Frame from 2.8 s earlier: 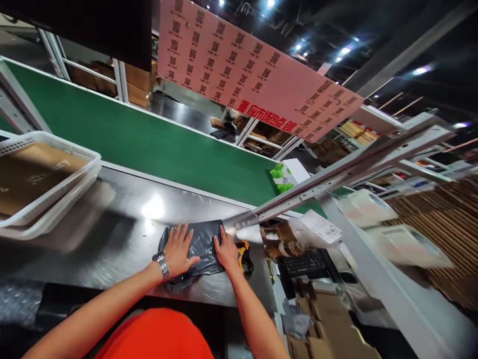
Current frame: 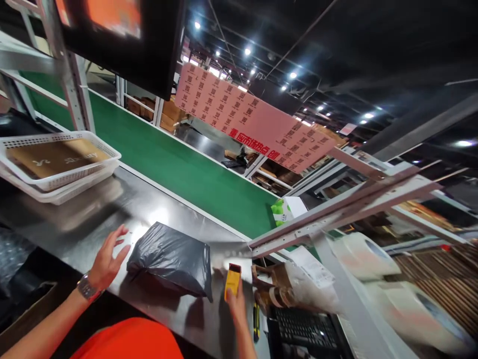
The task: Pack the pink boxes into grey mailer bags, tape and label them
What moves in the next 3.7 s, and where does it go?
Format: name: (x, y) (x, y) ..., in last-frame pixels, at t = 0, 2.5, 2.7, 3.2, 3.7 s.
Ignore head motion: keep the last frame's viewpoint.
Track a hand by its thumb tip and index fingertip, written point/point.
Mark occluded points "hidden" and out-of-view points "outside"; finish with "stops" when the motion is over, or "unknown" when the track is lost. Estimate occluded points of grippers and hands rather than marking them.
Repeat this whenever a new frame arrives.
grey mailer bag parcel: (172, 259) (183, 236) (181, 233) (176, 246) (180, 242)
yellow tape dispenser: (233, 280) (216, 254) (218, 241) (191, 303) (197, 304)
left hand: (129, 243)/(127, 228) (165, 244)/(172, 225) (179, 213)/(178, 204) (184, 220)/(181, 215) (187, 291)/(200, 283)
right hand: (236, 280)/(238, 270) (213, 265)/(212, 252) (218, 249)/(217, 234) (193, 312)/(194, 291) (200, 319)/(198, 290)

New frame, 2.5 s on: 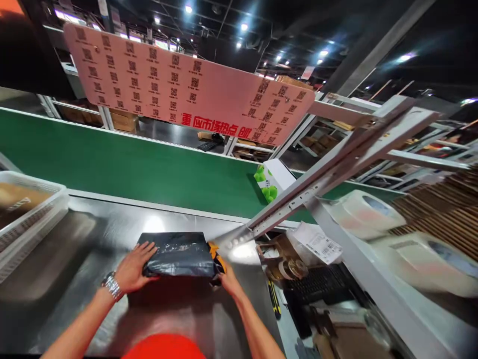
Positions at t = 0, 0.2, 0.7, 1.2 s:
grey mailer bag parcel: (176, 255) (173, 253) (172, 270) (173, 267)
yellow tape dispenser: (217, 262) (214, 248) (205, 327) (211, 326)
left hand: (155, 278)/(158, 251) (162, 234)/(159, 222) (170, 239)/(167, 232) (195, 325)/(208, 306)
right hand: (217, 275)/(213, 258) (218, 256)/(213, 237) (211, 336)/(206, 309) (219, 343)/(210, 307)

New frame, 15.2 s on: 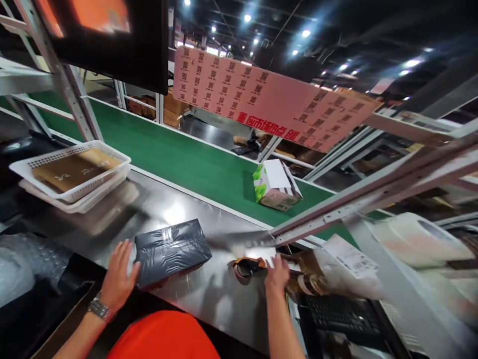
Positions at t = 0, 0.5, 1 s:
white shipping label: (351, 257) (347, 259) (263, 241)
left hand: (138, 261)/(135, 242) (167, 274)/(170, 253) (176, 263)/(175, 248)
right hand: (280, 253)/(280, 253) (353, 262)/(345, 265) (272, 251)/(270, 255)

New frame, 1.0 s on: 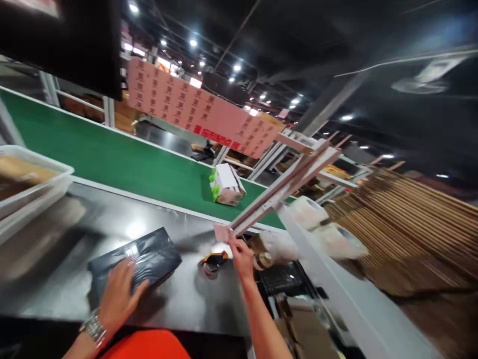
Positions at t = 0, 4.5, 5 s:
grey mailer bag parcel: (136, 265) (145, 261) (135, 261)
white shipping label: (223, 233) (129, 268) (121, 267)
left hand: (142, 279)/(139, 263) (105, 284)/(80, 272) (111, 265)/(93, 249)
right hand: (230, 240)/(228, 244) (178, 260)/(193, 247) unknown

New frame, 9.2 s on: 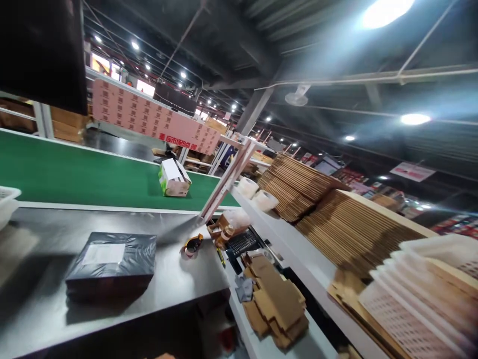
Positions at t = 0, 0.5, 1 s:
yellow and red sticker sheet: hidden (192, 327) (186, 250)
left hand: (204, 356)/(203, 338) (186, 351)/(186, 327) (179, 285)/(185, 250)

